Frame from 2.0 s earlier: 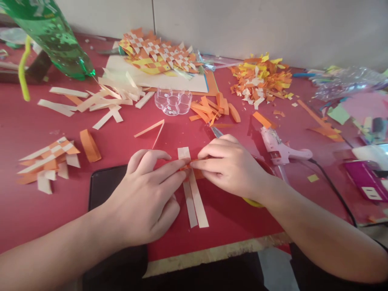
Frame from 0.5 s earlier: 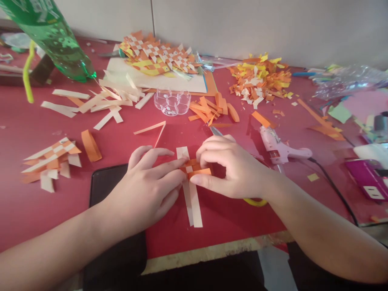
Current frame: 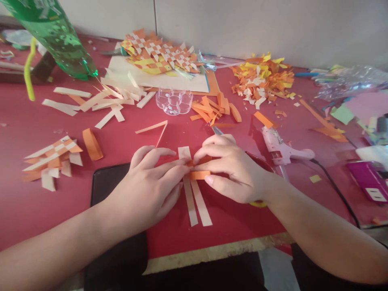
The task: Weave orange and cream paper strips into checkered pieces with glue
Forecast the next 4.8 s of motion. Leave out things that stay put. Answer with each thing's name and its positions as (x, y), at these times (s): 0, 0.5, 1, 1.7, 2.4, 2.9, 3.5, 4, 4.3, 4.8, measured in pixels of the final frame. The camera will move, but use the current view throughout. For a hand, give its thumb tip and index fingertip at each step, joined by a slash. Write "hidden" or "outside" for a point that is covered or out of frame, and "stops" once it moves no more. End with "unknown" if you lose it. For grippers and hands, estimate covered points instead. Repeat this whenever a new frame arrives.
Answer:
left hand: (177, 180)/(188, 171) (178, 181)/(190, 175) (175, 180)/(183, 173) (176, 178)/(186, 172) (176, 180)/(189, 177) (179, 182)/(190, 181) (178, 183)/(188, 183) (176, 185)/(187, 181) (179, 187)/(194, 177) (180, 192)/(192, 177)
right hand: (206, 174)/(202, 184) (197, 180)/(194, 181) (206, 171)/(208, 187) (205, 174)/(204, 175) (199, 173)/(209, 179) (209, 171)/(207, 172) (206, 169)/(208, 173) (208, 166)/(210, 173) (203, 162)/(205, 164) (162, 121)/(160, 125)

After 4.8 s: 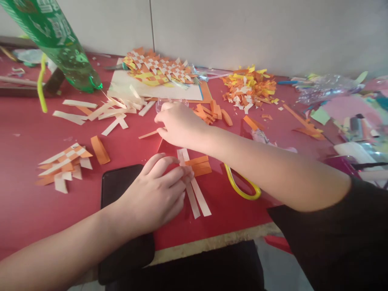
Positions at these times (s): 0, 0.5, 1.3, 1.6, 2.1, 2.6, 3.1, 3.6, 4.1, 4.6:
folded cream paper strip: (153, 133) (208, 129) (221, 166) (214, 176) (205, 185) (211, 179) (208, 184) (210, 183) (217, 179) (216, 177)
left hand: (181, 189)/(191, 176) (180, 180)/(190, 173) (187, 186)/(189, 180) (183, 183)/(186, 184) (185, 184)/(187, 183) (188, 184)/(189, 183) stops
right hand: (162, 127)/(161, 130) (206, 143)/(206, 137) (216, 156)/(206, 157) (206, 164)/(203, 163) (203, 166)/(204, 168) (205, 164)/(206, 167) (200, 169)/(205, 166) (201, 166)/(208, 165) (202, 165)/(208, 165) (206, 159)/(207, 163)

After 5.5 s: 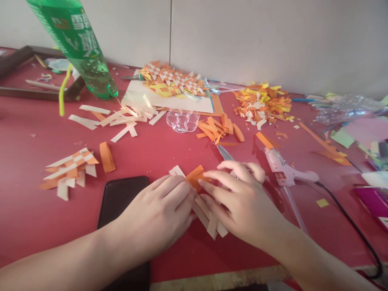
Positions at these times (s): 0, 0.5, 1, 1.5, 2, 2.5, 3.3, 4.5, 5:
folded cream paper strip: (216, 213) (219, 211) (218, 203) (220, 195) (219, 198) (219, 197) (219, 196) (214, 199) (216, 213)
left hand: (190, 204)/(191, 200) (191, 204)/(191, 199) (190, 206)/(187, 203) (186, 201)/(191, 197) (185, 200)/(193, 190) (187, 203)/(186, 207) (193, 206)/(192, 202) (193, 211)/(192, 201) (191, 207)/(193, 193)
right hand: (207, 190)/(202, 186) (207, 189)/(204, 189) (207, 188)/(202, 186) (209, 195)/(203, 181) (217, 198)/(199, 190) (217, 194)/(196, 186) (228, 172)/(223, 161) (209, 186)/(202, 189) (215, 193)/(202, 195)

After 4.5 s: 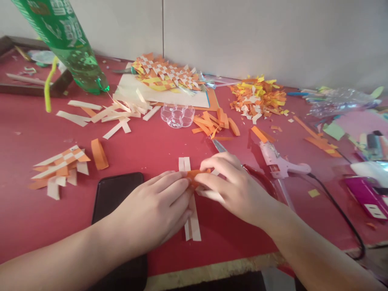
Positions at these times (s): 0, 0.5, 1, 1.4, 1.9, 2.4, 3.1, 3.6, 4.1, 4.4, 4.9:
folded cream paper strip: (210, 193) (212, 206) (209, 205) (204, 207) (205, 192) (197, 193) stops
left hand: (189, 205)/(188, 196) (187, 201)/(189, 188) (185, 198)/(187, 187) (188, 203)/(187, 198) (188, 202)/(186, 199) (185, 198)/(187, 192) (186, 198)/(187, 194) (182, 197)/(186, 194) stops
right hand: (205, 181)/(198, 184) (211, 187)/(198, 189) (211, 189)/(200, 195) (206, 187)/(204, 194) (210, 183)/(209, 196) (205, 183)/(199, 186) (202, 184)/(193, 176) (204, 181)/(192, 175) (203, 180)/(192, 172) (203, 180)/(192, 173) (203, 180)/(194, 175)

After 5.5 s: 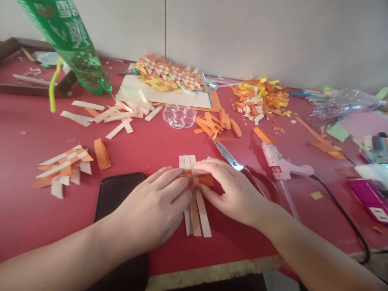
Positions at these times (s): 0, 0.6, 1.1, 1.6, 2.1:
left hand: (182, 201)/(191, 192) (182, 205)/(192, 195) (182, 206)/(192, 196) stops
right hand: (205, 181)/(195, 172) (204, 181)/(195, 169) (205, 181)/(195, 168) (213, 184)/(196, 167) (203, 183)/(195, 164)

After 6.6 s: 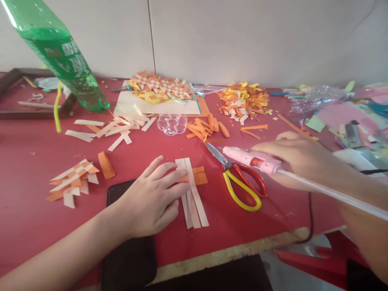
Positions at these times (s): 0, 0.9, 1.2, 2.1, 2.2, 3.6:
left hand: (178, 201)/(190, 189) (179, 202)/(188, 190) (177, 202)/(183, 193) (177, 202)/(185, 193) (178, 202)/(187, 191) (173, 200)/(187, 189)
right hand: (265, 160)/(258, 161) (198, 177)/(196, 180) (199, 176)/(189, 178) (197, 182)/(194, 179) (197, 177)/(196, 178) (204, 177)/(199, 184)

